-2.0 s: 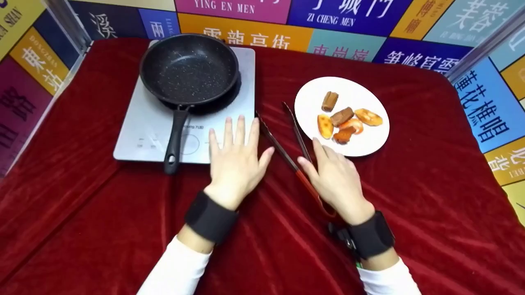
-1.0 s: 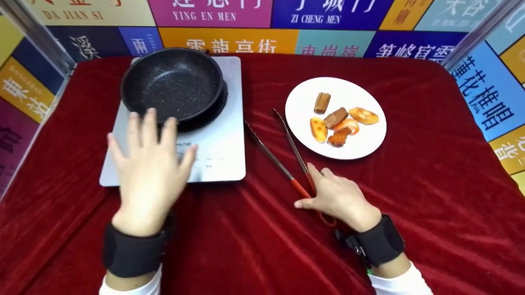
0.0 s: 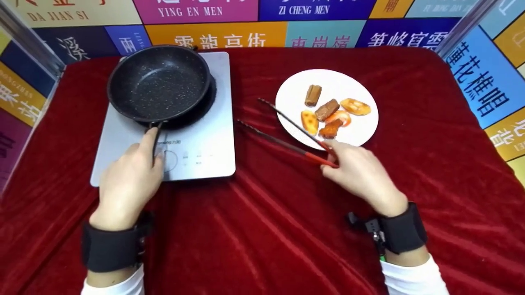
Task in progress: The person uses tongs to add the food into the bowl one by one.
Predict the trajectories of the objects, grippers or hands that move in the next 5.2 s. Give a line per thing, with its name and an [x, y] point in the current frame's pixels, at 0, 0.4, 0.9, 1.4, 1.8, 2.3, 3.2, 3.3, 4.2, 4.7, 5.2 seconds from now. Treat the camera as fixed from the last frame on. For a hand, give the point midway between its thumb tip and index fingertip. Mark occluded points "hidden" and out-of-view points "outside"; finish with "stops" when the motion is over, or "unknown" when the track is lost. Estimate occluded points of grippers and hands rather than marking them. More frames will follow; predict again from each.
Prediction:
metal tongs with red handles: [299, 143] [329, 119] [350, 117] [341, 122] [336, 129] [329, 130] [326, 129] [327, 129] [326, 130] [330, 125] [332, 120]
light brown ridged rib piece: [313, 95] [313, 95] [313, 95] [313, 95] [313, 95] [313, 95] [313, 95] [313, 95] [307, 96] [301, 92] [297, 83]
left hand: [163, 135] [166, 140] [162, 158] [165, 176] stops
right hand: [329, 154] [353, 134] [369, 131] [358, 134] [350, 136] [341, 137] [338, 135] [339, 135] [337, 138] [341, 132] [345, 132]

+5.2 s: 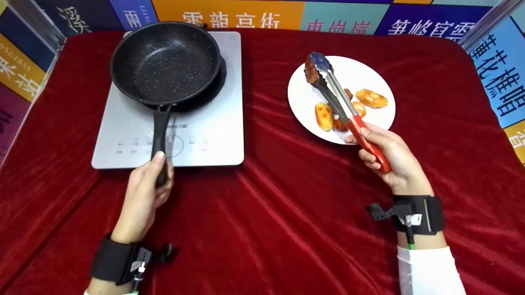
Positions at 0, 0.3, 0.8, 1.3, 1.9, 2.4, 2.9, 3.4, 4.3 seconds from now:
metal tongs with red handles: [349, 112] [346, 110] [332, 107] [304, 100] [266, 92] [253, 94] [242, 102] [239, 104] [235, 107]
light brown ridged rib piece: [312, 70] [306, 68] [293, 62] [263, 51] [221, 43] [208, 47] [200, 58] stops
right hand: [361, 126] [359, 125] [347, 122] [322, 117] [285, 111] [274, 111] [263, 118] [260, 119] [257, 125]

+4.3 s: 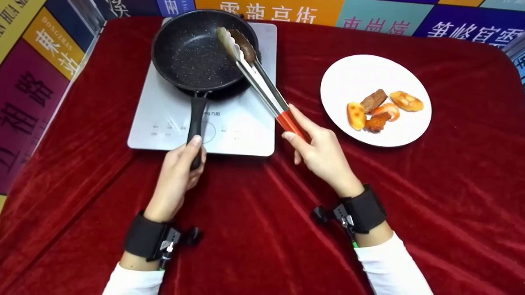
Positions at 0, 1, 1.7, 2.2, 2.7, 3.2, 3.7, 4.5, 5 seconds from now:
metal tongs with red handles: [272, 98] [270, 100] [264, 106] [270, 111] [271, 111] [285, 106] [304, 103] [364, 82] [376, 85]
light brown ridged rib piece: [241, 49] [219, 64] stops
right hand: [293, 118] [293, 119] [291, 122] [292, 122] [295, 124] [314, 120] [334, 115] [391, 106] [401, 110]

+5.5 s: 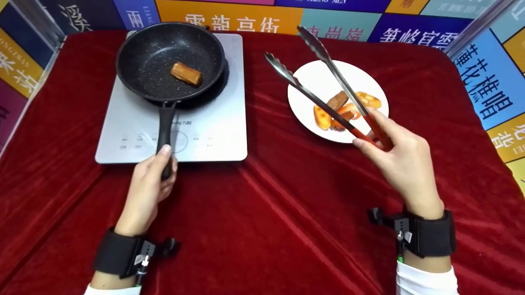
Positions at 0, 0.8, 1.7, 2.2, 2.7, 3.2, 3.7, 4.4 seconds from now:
metal tongs with red handles: [345, 105] [358, 141] [363, 151] [355, 152] [350, 156] [352, 159] [364, 159] [368, 163]
yellow oval food slice with brown spots: [322, 117] [322, 117] [322, 117] [322, 117] [320, 117] [322, 119] [332, 120] [327, 124]
right hand: [366, 124] [379, 151] [381, 158] [371, 158] [363, 165] [365, 168] [369, 166] [378, 171]

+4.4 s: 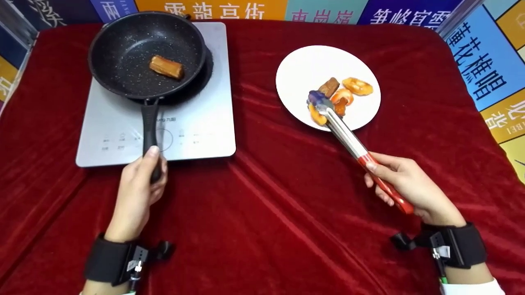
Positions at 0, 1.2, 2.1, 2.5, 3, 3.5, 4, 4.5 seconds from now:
metal tongs with red handles: [360, 152] [351, 151] [323, 123] [300, 107] [280, 84] [254, 75] [242, 79] [233, 85]
yellow oval food slice with brown spots: [317, 114] [305, 112] [283, 80] [260, 63] [243, 38] [216, 26] [200, 33] [190, 43]
right hand: [370, 159] [364, 158] [337, 133] [313, 118] [292, 95] [268, 86] [255, 89] [246, 95]

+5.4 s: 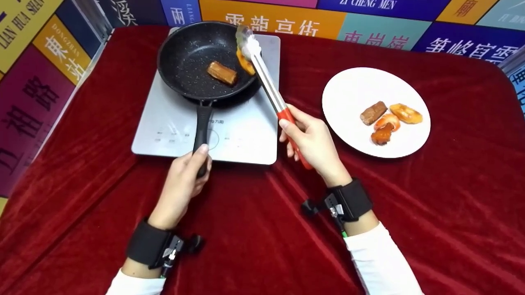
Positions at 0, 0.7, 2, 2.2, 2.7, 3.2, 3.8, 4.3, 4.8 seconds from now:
metal tongs with red handles: [276, 98] [274, 96] [280, 103] [281, 104] [291, 101] [302, 94] [328, 112] [362, 132] [381, 143]
yellow oval food slice with brown spots: [245, 60] [235, 75] stops
right hand: [286, 109] [288, 110] [298, 118] [298, 118] [309, 117] [322, 117] [348, 133] [381, 153] [401, 164]

